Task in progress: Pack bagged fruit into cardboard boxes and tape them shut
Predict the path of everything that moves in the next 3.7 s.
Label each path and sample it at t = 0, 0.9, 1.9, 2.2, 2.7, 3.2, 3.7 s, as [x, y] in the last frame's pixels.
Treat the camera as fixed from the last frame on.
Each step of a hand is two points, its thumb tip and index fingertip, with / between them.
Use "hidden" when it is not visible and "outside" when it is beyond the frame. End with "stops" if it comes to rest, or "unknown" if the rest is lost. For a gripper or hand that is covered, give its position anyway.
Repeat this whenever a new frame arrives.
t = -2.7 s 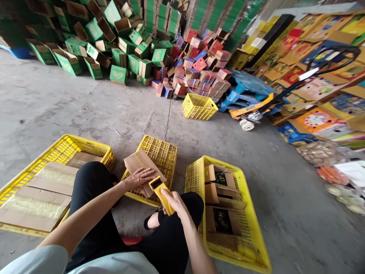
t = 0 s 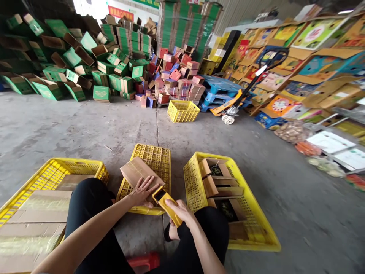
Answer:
yellow tape dispenser: hidden [172, 211] [177, 215] [177, 217] [174, 214] [170, 209] [170, 206]
left hand: [154, 208]/[159, 185] [157, 206]/[160, 183] [157, 196]/[161, 181] [156, 198]/[161, 181] stops

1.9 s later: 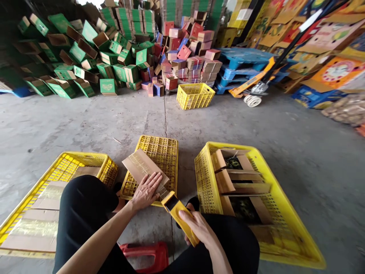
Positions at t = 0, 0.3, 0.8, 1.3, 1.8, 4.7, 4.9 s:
yellow tape dispenser: [179, 215] [179, 216] [176, 212] [171, 206] [172, 203] [173, 181] [159, 192]
small brown cardboard box: [145, 172] [144, 171] [144, 172] [145, 172] [145, 171] [150, 182] [152, 180]
left hand: [159, 191]/[162, 176] [158, 193]/[162, 176] [157, 195]/[162, 176] [156, 193]/[162, 177] [156, 192]/[163, 175] [125, 174]/[126, 172] [127, 171]/[136, 177]
right hand: [178, 207]/[180, 217] [179, 210]/[181, 219] [176, 205]/[178, 216] [168, 198]/[172, 209] [169, 194]/[171, 204] [170, 182]/[175, 190] [164, 185]/[166, 197]

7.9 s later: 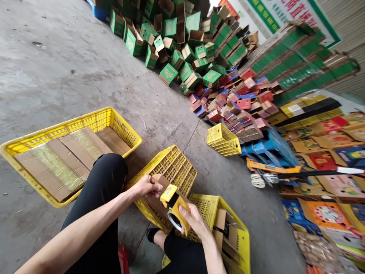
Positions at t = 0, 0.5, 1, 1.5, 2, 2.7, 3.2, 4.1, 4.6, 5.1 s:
yellow tape dispenser: [177, 208] [175, 203] [170, 199] [170, 198] [170, 199] [172, 200] [176, 204] [177, 210] [184, 214] [185, 216]
left hand: [165, 187]/[158, 190] [155, 176]/[151, 182] [148, 177]/[148, 180] [148, 179]/[149, 183] [148, 182]/[150, 179] [161, 201]/[162, 180] [159, 203]/[161, 180] [159, 210]/[167, 190] [159, 210]/[168, 191] [160, 217]/[171, 199]
right hand: [179, 206]/[175, 210] [174, 204]/[177, 206] [168, 198]/[175, 203] [168, 197]/[175, 201] [167, 196]/[172, 201] [169, 197]/[174, 203] [174, 202]/[177, 207] [176, 209]/[182, 216] [181, 214]/[187, 220] [180, 213]/[186, 222]

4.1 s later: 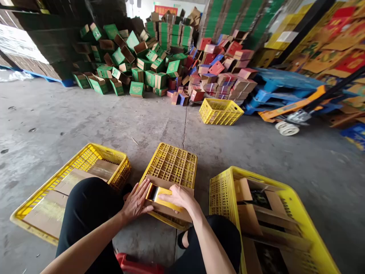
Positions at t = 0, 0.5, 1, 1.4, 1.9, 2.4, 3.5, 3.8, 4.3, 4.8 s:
yellow tape dispenser: [164, 198] [173, 199] [174, 201] [179, 201] [179, 201] [185, 202] [181, 212] [188, 214] [189, 216] [194, 219]
left hand: [154, 208]/[152, 184] [154, 208]/[152, 185] [158, 215]/[158, 192] [158, 214]/[158, 191] [163, 216]/[164, 192] [163, 214]/[165, 191] [162, 222]/[167, 193] [162, 222]/[167, 193] [167, 231]/[173, 200] [167, 228]/[173, 201]
right hand: [162, 197]/[171, 202] [169, 200]/[179, 204] [166, 200]/[178, 206] [172, 201]/[182, 205] [174, 201]/[183, 204] [178, 201]/[186, 208] [178, 210]/[186, 217] [186, 214]/[193, 220] [184, 212]/[192, 221] [190, 217]/[198, 226]

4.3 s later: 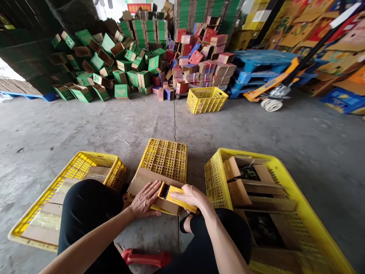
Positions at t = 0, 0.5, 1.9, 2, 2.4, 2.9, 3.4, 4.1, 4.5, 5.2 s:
yellow tape dispenser: [177, 196] [182, 199] [183, 201] [183, 201] [184, 203] [176, 200] [178, 201] [182, 204] [187, 205] [196, 213]
small brown cardboard box: [155, 191] [154, 190] [149, 186] [151, 187] [151, 189] [145, 186] stops
left hand: [161, 216]/[163, 187] [160, 213]/[163, 187] [159, 211]/[164, 186] [160, 212]/[164, 187] [166, 219]/[171, 191] [154, 213]/[161, 188] [162, 216]/[165, 186] [165, 220]/[168, 190] [165, 219]/[169, 190] [166, 221]/[172, 195]
right hand: [172, 194]/[181, 200] [178, 197]/[187, 203] unknown

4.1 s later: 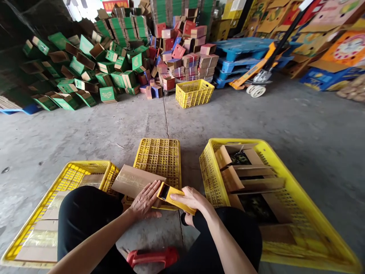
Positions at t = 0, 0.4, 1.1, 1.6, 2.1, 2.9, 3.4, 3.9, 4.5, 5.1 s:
yellow tape dispenser: [176, 198] [182, 198] [190, 204] [185, 203] [180, 198] [172, 205] [148, 187] [153, 195] [157, 199] [161, 203]
small brown cardboard box: [138, 186] [138, 187] [140, 187] [140, 189] [140, 187] [157, 197] [124, 199] [130, 198] [132, 199] [137, 197]
left hand: [162, 216]/[161, 186] [162, 215]/[163, 186] [163, 217]/[166, 190] [162, 215]/[165, 189] [122, 177]/[124, 173] [138, 181]/[144, 182] [123, 201]/[128, 172] [135, 211]/[132, 178] [136, 213]/[140, 178] [142, 222]/[144, 182]
right hand: [172, 196]/[179, 202] [179, 198]/[186, 204] [186, 203]/[193, 207] [179, 201]/[188, 206] [171, 198]/[182, 204] [161, 203]/[183, 212] [140, 183]/[154, 190] [145, 190]/[163, 199] [149, 193]/[165, 201] [154, 196]/[167, 204]

